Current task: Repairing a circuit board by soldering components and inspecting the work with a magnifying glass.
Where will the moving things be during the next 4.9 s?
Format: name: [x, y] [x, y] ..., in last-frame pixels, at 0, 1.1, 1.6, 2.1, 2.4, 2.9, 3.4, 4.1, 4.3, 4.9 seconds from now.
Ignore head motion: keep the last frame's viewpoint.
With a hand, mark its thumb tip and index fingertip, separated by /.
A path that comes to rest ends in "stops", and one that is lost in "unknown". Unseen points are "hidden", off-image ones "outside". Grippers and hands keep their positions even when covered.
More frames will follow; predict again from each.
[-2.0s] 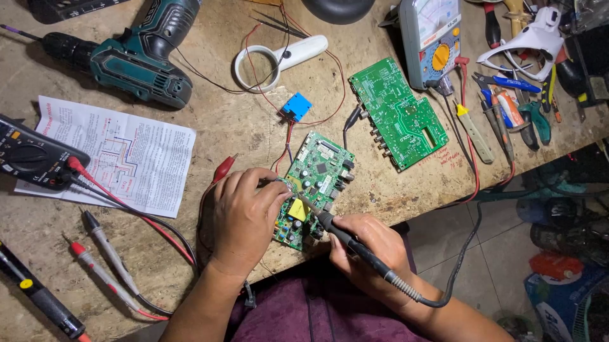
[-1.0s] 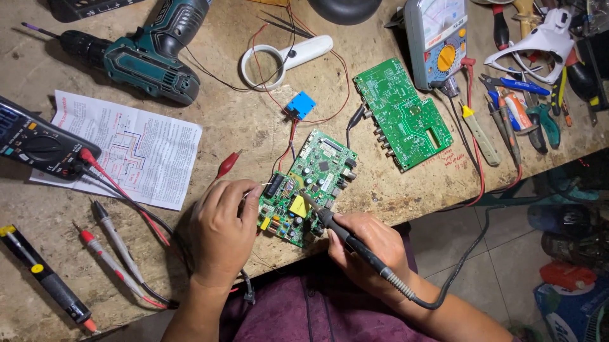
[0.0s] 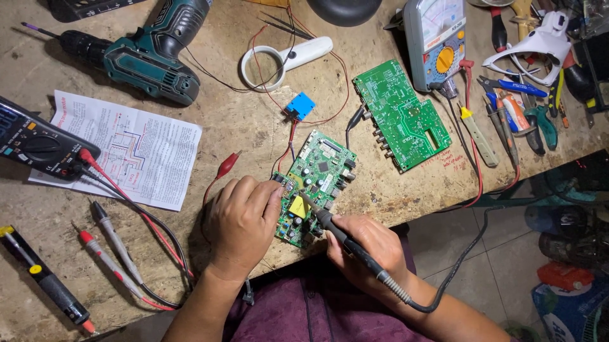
soldering iron: [350, 245] [361, 247] [557, 261] outside outside outside [608, 195] outside outside outside
green circuit board with rectangular slot: [402, 116] [402, 116] [402, 116] [402, 116] [402, 116] [402, 116] [411, 110] [412, 83] [456, 62] [466, 126]
analog multimeter with yellow dial: [437, 43] [437, 43] [437, 43] [437, 43] [440, 38] [461, 34] [452, 30] stops
left hand: [281, 189]/[278, 188] [241, 175]/[237, 159] [463, 131]/[454, 128] outside outside outside [450, 143]/[437, 81] [439, 98]/[431, 110] [446, 65]/[438, 63] [456, 166]/[457, 172]
right hand: [327, 235]/[334, 223] [345, 241]/[349, 227] [543, 251]/[548, 236] [604, 221]/[605, 213] [599, 207]/[602, 200] outside outside [607, 185]/[604, 170] outside [599, 199]/[603, 189]

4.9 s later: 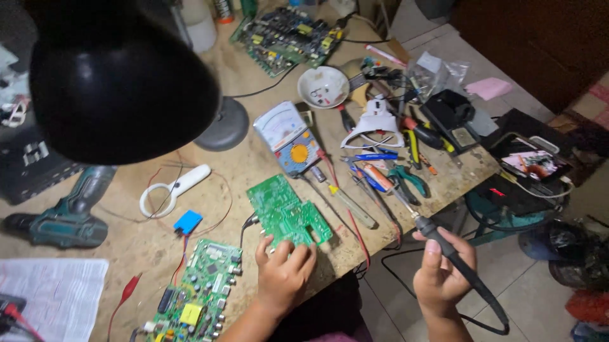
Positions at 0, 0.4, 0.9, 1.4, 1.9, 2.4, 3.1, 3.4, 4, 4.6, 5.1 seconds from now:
soldering iron: [449, 253] [455, 244] [469, 235] [393, 189] [467, 177] [488, 176] [491, 174] [529, 147] [475, 127] [504, 142] [519, 164]
analog multimeter with yellow dial: [289, 139] [289, 139] [286, 140] [275, 141] [276, 135] [275, 142] stops
white plastic housing: [374, 124] [374, 124] [374, 124] [374, 124] [374, 124] [373, 93] [360, 124] stops
left hand: [309, 244]/[312, 249] [319, 251]/[319, 256] [256, 107]/[263, 119] [254, 99]/[249, 119] [282, 123]/[247, 114] [344, 116]/[341, 115] [333, 142]/[332, 138] [339, 157]/[338, 146] [223, 275]/[220, 267] [211, 151]/[216, 149] [201, 169]/[207, 169]
right hand: [435, 244]/[442, 233] [439, 237]/[445, 226] [455, 231]/[464, 220] [383, 193]/[379, 187] [443, 173]/[455, 165] [460, 168]/[478, 161] [479, 166]/[480, 157] [524, 140]/[519, 134] [480, 118]/[476, 115] [511, 146]/[511, 139] [525, 180]/[515, 176]

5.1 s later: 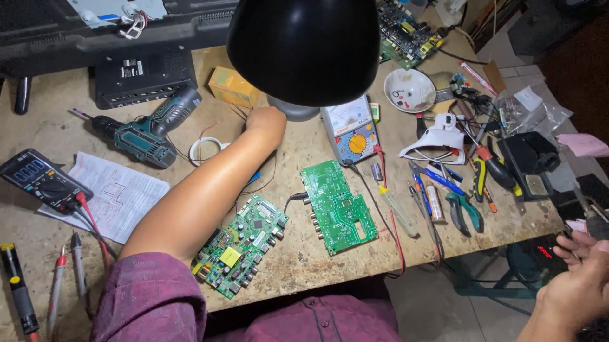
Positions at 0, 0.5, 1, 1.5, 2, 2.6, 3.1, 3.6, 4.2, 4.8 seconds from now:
soldering iron: [598, 228] [584, 299] [575, 307] [547, 285] [539, 283] [450, 255] [380, 261] [372, 277] [290, 283] [279, 281]
dark metal tweezers: [239, 112] [281, 121] [283, 107] [284, 124] [285, 129] [296, 142] [278, 190] [174, 228] [200, 243] [201, 248]
left hand: [269, 129]/[273, 131] [277, 122]/[283, 127] [280, 103]/[286, 105] [285, 117]/[280, 85] [286, 107]/[288, 117] [271, 115]/[282, 118] [252, 171]/[260, 172] [193, 234]/[179, 224] [220, 247]/[213, 239] [220, 242]/[223, 240]
right hand: [599, 246]/[587, 238] [577, 288]/[592, 276] [568, 298]/[581, 282] [539, 279]/[552, 260] [530, 276]/[541, 257] [436, 242]/[440, 235] [341, 234]/[357, 239] [350, 276]/[368, 252] [272, 279]/[278, 266] [258, 271]/[265, 263]

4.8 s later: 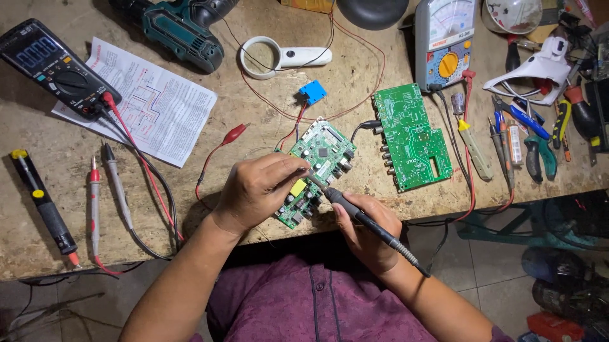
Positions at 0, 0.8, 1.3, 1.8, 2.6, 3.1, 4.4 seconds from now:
soldering iron: [362, 218] [348, 227] [343, 225] [339, 222] [346, 222] [348, 222] [337, 224]
right hand: [336, 205]/[344, 198] [325, 215]/[335, 209] [320, 213]/[329, 208] [317, 209]/[325, 203] [325, 210]/[333, 207] [327, 208]/[336, 205] [315, 210]/[322, 205]

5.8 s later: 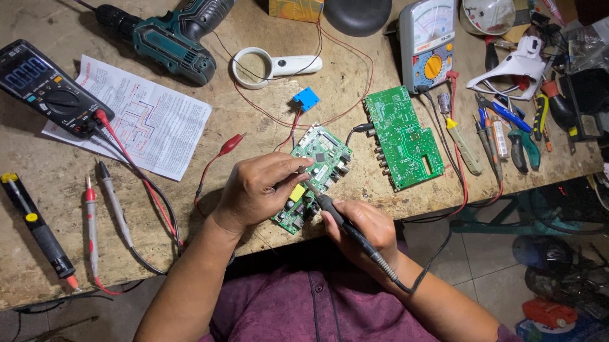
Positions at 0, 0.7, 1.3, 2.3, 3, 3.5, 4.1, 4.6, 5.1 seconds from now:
soldering iron: [346, 226] [346, 227] [345, 233] [346, 230] [370, 220] [461, 216] [532, 234] [560, 219] [520, 196]
dark metal tweezers: [290, 175] [294, 177] [294, 176] [294, 174] [271, 151] [300, 62] outside outside [236, 124]
left hand: [309, 170]/[315, 163] [309, 172]/[316, 169] [310, 171]/[316, 167] [311, 169]/[318, 164] [287, 151]/[287, 144] [321, 75]/[314, 59] outside outside [244, 152]/[234, 131]
right hand: [326, 214]/[333, 209] [326, 215]/[332, 210] [326, 220]/[331, 214] [324, 220]/[332, 214] [347, 211]/[355, 203] [443, 205]/[454, 195] [529, 219]/[523, 213] [553, 203]/[548, 199] [508, 190]/[485, 192]

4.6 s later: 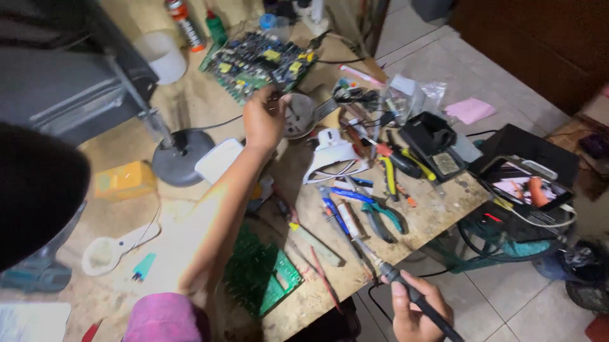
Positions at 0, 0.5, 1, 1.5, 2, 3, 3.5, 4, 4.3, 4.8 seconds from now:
soldering iron: [415, 296] [350, 293] [270, 318] [233, 332] [217, 335] [231, 322] [225, 328] [215, 337] outside outside
dark metal tweezers: [283, 105] outside outside outside stops
left hand: [287, 97]/[285, 89] outside outside outside outside outside outside outside outside outside
right hand: [398, 282]/[402, 273] [331, 295]/[331, 292] [249, 325]/[266, 291] [220, 338]/[224, 324] outside/[209, 331] [217, 328]/[223, 315] [211, 333]/[219, 320] [198, 341]/[202, 329] outside/[192, 336] outside/[189, 338]

